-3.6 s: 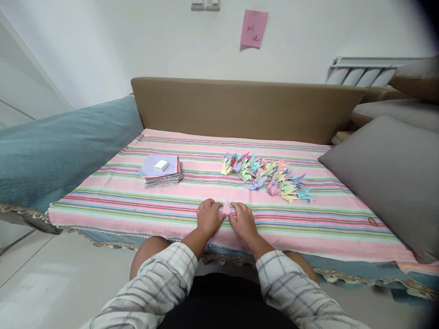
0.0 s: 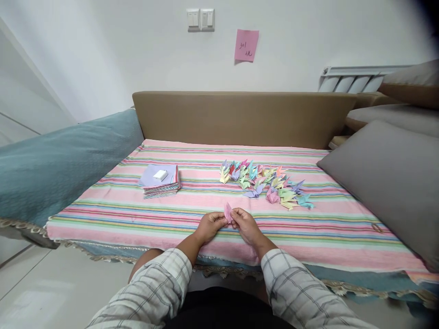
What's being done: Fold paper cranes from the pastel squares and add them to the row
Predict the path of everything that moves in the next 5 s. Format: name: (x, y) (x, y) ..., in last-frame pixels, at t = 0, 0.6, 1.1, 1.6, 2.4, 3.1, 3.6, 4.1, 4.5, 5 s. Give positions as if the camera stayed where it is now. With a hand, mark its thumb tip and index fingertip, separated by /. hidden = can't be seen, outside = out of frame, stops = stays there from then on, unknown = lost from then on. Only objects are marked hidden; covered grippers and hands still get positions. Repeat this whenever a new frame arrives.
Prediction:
left hand: (231, 221)/(233, 219) (229, 220)/(230, 219) (228, 218)/(228, 219) (229, 217)/(227, 218) (229, 218)/(227, 218) (229, 220)/(225, 211) (229, 220)/(227, 215) (230, 218)/(227, 219) stops
right hand: (231, 212)/(231, 215) (229, 213)/(229, 216) (229, 213)/(230, 217) (228, 214)/(229, 217) (228, 218)/(227, 216) (229, 216)/(228, 217) (227, 218)/(226, 218) (225, 220)/(225, 223) (223, 222)/(226, 226) (223, 222)/(226, 226)

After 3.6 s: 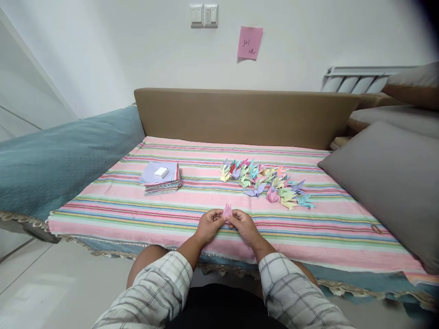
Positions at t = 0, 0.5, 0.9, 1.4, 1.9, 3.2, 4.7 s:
pink paper crane: (227, 212) (224, 215) (222, 217) (222, 218) (221, 219) (225, 211) (227, 217)
right hand: (227, 216)/(226, 216) (225, 219)/(224, 221) (223, 220)/(226, 224) (223, 220)/(225, 225) (222, 221)/(224, 224) (228, 215)/(229, 216) (232, 214)/(231, 214)

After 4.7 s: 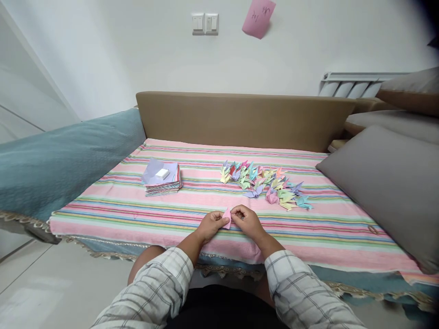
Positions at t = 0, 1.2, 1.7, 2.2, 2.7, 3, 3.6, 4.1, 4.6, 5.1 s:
left hand: (230, 219)/(229, 220) (227, 216)/(225, 218) (227, 216)/(225, 218) (227, 216)/(224, 218) (226, 215)/(224, 219) (225, 214)/(223, 218) (227, 216)/(226, 218) (227, 216)/(225, 219) (224, 216)/(221, 220) (223, 214)/(225, 214)
right hand: (232, 215)/(231, 214) (230, 217)/(227, 215) (230, 217)/(229, 216) (228, 219)/(226, 222) (228, 218)/(228, 223) (227, 219)/(226, 224) (228, 217)/(226, 219) (228, 216)/(227, 220) (224, 218)/(223, 222) (223, 220)/(225, 221)

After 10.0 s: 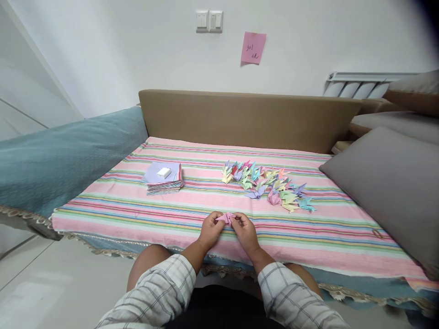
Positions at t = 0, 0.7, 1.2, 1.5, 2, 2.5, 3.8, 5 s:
left hand: (225, 221)/(224, 222) (225, 220)/(224, 221) (225, 220)/(224, 220) (225, 219)/(224, 220) (228, 215)/(225, 218) (227, 215)/(226, 220) (226, 213)/(226, 221) (221, 209)/(226, 217)

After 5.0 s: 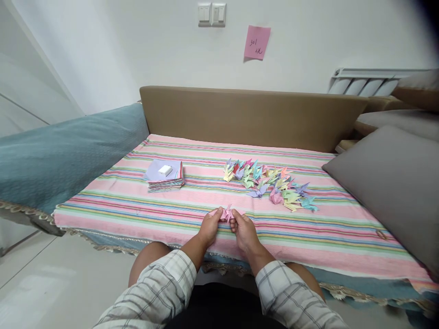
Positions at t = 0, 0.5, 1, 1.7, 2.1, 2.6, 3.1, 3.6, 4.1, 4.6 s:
pink paper crane: (227, 215) (227, 216) (228, 216) (228, 218) (228, 216) (230, 214) (231, 214) (229, 211) (231, 211) (273, 183)
left hand: (222, 207)/(227, 215) (224, 209)/(225, 219) (227, 212)/(227, 219) (228, 215)/(222, 217) (223, 209)/(225, 216) stops
right hand: (232, 209)/(233, 218) (230, 209)/(230, 219) (230, 210)/(232, 220) (230, 211)/(231, 223) (234, 209)/(232, 220) (240, 207)/(238, 216) (244, 205)/(243, 215) (238, 211)/(239, 210) (240, 209)/(238, 210) (278, 182)/(277, 185)

